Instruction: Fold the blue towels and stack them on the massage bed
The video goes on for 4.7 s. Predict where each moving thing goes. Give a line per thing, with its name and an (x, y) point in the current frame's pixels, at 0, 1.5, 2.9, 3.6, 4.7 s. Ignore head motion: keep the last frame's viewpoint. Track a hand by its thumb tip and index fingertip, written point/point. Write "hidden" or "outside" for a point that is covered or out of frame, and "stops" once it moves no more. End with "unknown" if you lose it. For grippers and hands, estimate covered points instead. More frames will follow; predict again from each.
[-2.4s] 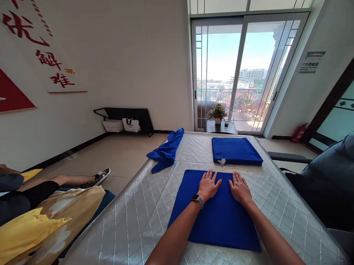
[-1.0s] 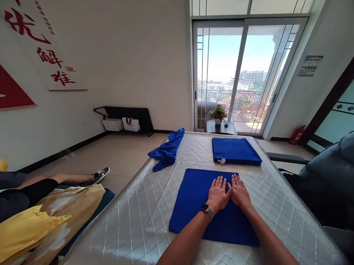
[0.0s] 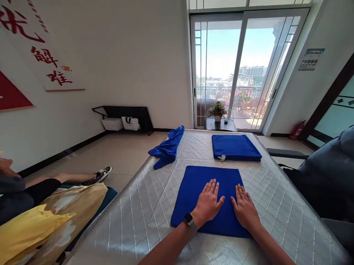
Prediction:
left hand: (223, 198)/(218, 183) (184, 218)/(177, 199) (193, 195)/(185, 183) (214, 176)/(209, 168) (203, 174)/(198, 166)
right hand: (231, 198)/(236, 187) (234, 220)/(237, 204) (228, 177)/(231, 169) stops

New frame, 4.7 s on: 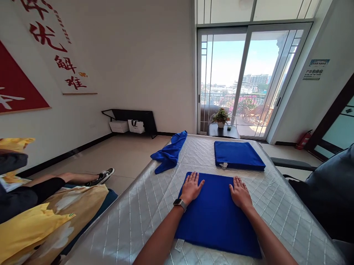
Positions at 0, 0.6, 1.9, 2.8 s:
right hand: (231, 186)/(235, 178) (232, 193)/(236, 184) (234, 220)/(239, 204) (236, 224)/(240, 208)

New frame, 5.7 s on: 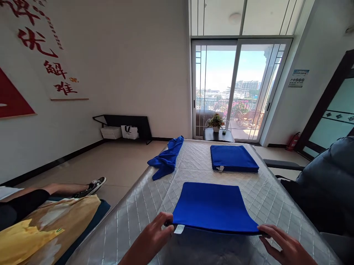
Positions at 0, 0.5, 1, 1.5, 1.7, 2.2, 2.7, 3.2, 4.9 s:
folded blue towel: (213, 208) (237, 226) (246, 209) (238, 127) (233, 142) (232, 153) (232, 154) stops
long blue towel: (167, 158) (167, 158) (167, 158) (167, 158) (167, 158) (167, 158) (167, 158) (167, 158) (201, 198)
left hand: (169, 229)/(174, 233) (173, 208)/(173, 208) (199, 173)/(201, 172) (215, 121)/(214, 121) (217, 145)/(218, 145) (215, 161)/(217, 161) (215, 164)/(216, 165) (221, 161)/(222, 157) (225, 246)/(234, 241)

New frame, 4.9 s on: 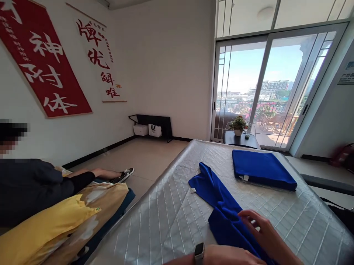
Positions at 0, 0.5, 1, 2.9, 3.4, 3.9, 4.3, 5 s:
long blue towel: (226, 211) (237, 231) (257, 218) (256, 187) (235, 224) (231, 234) (237, 236) (234, 234)
left hand: outside (199, 203)/(202, 197) (198, 199)/(201, 197) (164, 170)/(169, 165) (157, 233)/(163, 228) (162, 207)/(168, 202) (186, 185)/(187, 179) (185, 187)/(184, 179)
right hand: (244, 222)/(239, 222) outside (346, 264)/(338, 253) outside outside (342, 246)/(331, 243) (306, 213)/(305, 217) (268, 213)/(269, 202)

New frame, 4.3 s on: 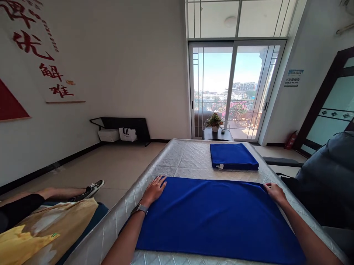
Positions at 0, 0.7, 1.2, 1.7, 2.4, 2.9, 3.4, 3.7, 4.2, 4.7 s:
right hand: (264, 184)/(263, 187) (238, 191)/(239, 183) (237, 185)/(237, 178) (211, 190)/(212, 181) (257, 190)/(260, 182) (202, 188)/(204, 179) (247, 191)/(249, 183) (254, 191)/(258, 183) (203, 188)/(205, 179) (250, 191)/(253, 184)

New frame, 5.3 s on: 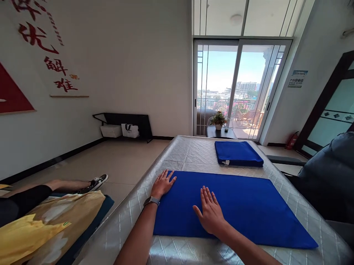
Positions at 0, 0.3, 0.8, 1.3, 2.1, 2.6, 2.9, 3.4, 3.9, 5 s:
right hand: (194, 204)/(200, 189) (237, 207)/(242, 194) (267, 204)/(268, 192) (233, 190)/(235, 181) (224, 180)/(224, 173) (258, 182)/(261, 176) (262, 181)/(266, 176) (207, 184)/(211, 175) (269, 186)/(273, 181) (288, 223)/(289, 210)

